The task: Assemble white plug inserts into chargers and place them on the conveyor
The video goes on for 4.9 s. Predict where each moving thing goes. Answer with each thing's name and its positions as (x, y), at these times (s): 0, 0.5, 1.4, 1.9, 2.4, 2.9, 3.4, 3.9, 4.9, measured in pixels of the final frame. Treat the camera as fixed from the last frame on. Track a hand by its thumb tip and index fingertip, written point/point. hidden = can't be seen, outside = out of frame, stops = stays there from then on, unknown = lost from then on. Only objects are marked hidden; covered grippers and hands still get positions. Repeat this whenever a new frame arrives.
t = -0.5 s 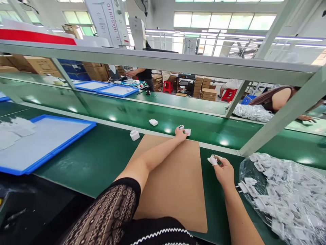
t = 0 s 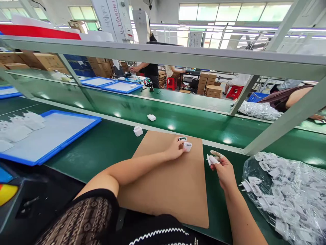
white charger body: (187, 146) (188, 163) (178, 164) (174, 164) (173, 164) (172, 164) (156, 154) (163, 121) (137, 117)
white plug insert: (212, 160) (201, 161) (196, 163) (189, 165) (187, 166) (190, 167) hidden hidden hidden
white plug insert: hidden hidden hidden hidden hidden hidden hidden (242, 185) (196, 154)
left hand: (186, 149)/(187, 142) (187, 168)/(189, 162) (190, 173)/(190, 167) (189, 173)/(190, 168) (190, 173)/(190, 170) (190, 173)/(189, 170) (185, 155)/(185, 150) (173, 122)/(171, 122) (188, 145)/(187, 144)
right hand: (209, 157)/(210, 152) (201, 163)/(200, 157) (197, 163)/(200, 156) (193, 167)/(189, 159) (192, 167)/(186, 162) (197, 169)/(189, 166) (222, 176)/(225, 164) (243, 192)/(242, 187) (193, 156)/(193, 149)

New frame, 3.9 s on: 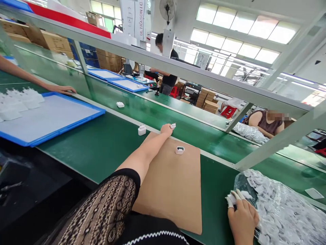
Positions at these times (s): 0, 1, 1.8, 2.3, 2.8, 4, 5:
white charger body: (180, 150) (185, 149) (186, 163) (185, 165) (185, 165) (183, 167) (182, 167)
white charger body: (173, 127) (150, 118) stops
white plug insert: (232, 198) (195, 162) (194, 160) (195, 159) (192, 162) (192, 168) (186, 167)
left hand: (175, 129)/(174, 128) (187, 152)/(186, 152) (188, 171)/(187, 162) (186, 171)/(185, 165) (185, 170)/(185, 165) (185, 175)/(187, 167) (186, 174)/(184, 172)
right hand: (233, 204)/(232, 200) (193, 163)/(193, 157) (194, 160)/(196, 156) (196, 161)/(196, 159) (193, 161)/(193, 161) (190, 167)/(192, 164) (188, 167)/(184, 163)

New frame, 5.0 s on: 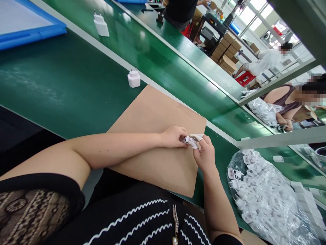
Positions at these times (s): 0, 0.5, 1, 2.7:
white charger body: (186, 140) (185, 140) (186, 140) (204, 106)
left hand: (189, 147)/(186, 144) (188, 148)/(185, 145) (189, 147)/(184, 144) (209, 119)/(203, 100)
right hand: (193, 142)/(190, 136) (194, 142)/(191, 142) (194, 142)/(192, 142) (242, 164)/(248, 167)

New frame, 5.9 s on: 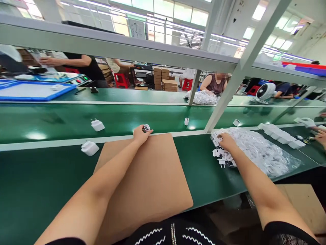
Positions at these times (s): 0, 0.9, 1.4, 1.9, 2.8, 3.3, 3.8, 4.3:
white charger body: (146, 128) (159, 152) (163, 153) (160, 153) (160, 154) (161, 149) (156, 123) (149, 124)
white charger body: (187, 122) (187, 122) (187, 122) (187, 122) (187, 122) (187, 122) (187, 122) (132, 121)
white plug insert: (219, 140) (169, 147) (165, 146) (159, 153) (159, 153) hidden hidden hidden
white plug insert: hidden hidden hidden hidden hidden hidden (211, 155) (204, 160)
left hand: (152, 130)/(148, 128) (160, 160)/(157, 147) (161, 157)/(160, 153) (161, 157)/(160, 153) (161, 156)/(159, 153) (161, 154)/(159, 150) (159, 126)/(154, 121) (135, 122)/(134, 122)
right hand: (222, 142)/(218, 138) (166, 148)/(169, 144) (164, 146)/(165, 143) (160, 151)/(157, 150) (161, 150)/(159, 152) (178, 156)/(176, 147) (215, 163)/(215, 164) (206, 162)/(208, 161)

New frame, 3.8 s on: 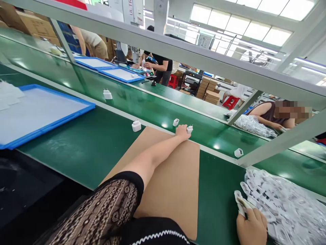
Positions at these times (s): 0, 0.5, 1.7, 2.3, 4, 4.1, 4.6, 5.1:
white charger body: (190, 129) (111, 98) stops
white charger body: (176, 122) (172, 120) (184, 162) (183, 162) hidden (158, 118) stops
white charger body: (238, 153) (238, 153) (238, 153) (238, 153) (238, 153) (238, 153) (203, 156) (188, 168)
white plug insert: (238, 196) (227, 196) (192, 161) (184, 161) hidden hidden hidden hidden
white plug insert: hidden hidden hidden hidden (225, 193) (222, 193) (217, 181) (196, 163)
left hand: (191, 134)/(189, 127) (173, 121)/(172, 121) (185, 167)/(185, 163) (185, 167)/(182, 165) unknown
right hand: (242, 210)/(240, 210) (230, 201)/(233, 201) (191, 161)/(192, 157) (189, 161)/(184, 159) (223, 190)/(227, 190) (220, 190)/(225, 191) (214, 182)/(216, 171) (197, 165)/(198, 159)

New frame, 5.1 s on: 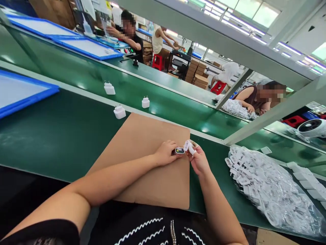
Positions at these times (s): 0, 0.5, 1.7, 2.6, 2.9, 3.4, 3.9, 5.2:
white charger body: (179, 150) (177, 150) (176, 128) (156, 104) stops
white charger: (120, 112) (120, 112) (120, 112) (118, 110) (151, 119) (175, 151) (175, 155) (175, 159)
white plug insert: (187, 146) (181, 150) hidden hidden hidden hidden hidden hidden
left hand: (182, 157)/(180, 151) (181, 156)/(179, 152) (177, 133)/(175, 130) (125, 112)/(114, 106) (154, 124)/(153, 120) (181, 155)/(180, 152) (179, 157)/(178, 151) (178, 161)/(178, 156)
right hand: (188, 147)/(189, 142) (184, 152)/(179, 146) (188, 145)/(190, 139) (182, 146)/(185, 140) (185, 147)/(186, 140) (183, 152)/(181, 147) (184, 154)/(184, 148) (181, 158)/(182, 153)

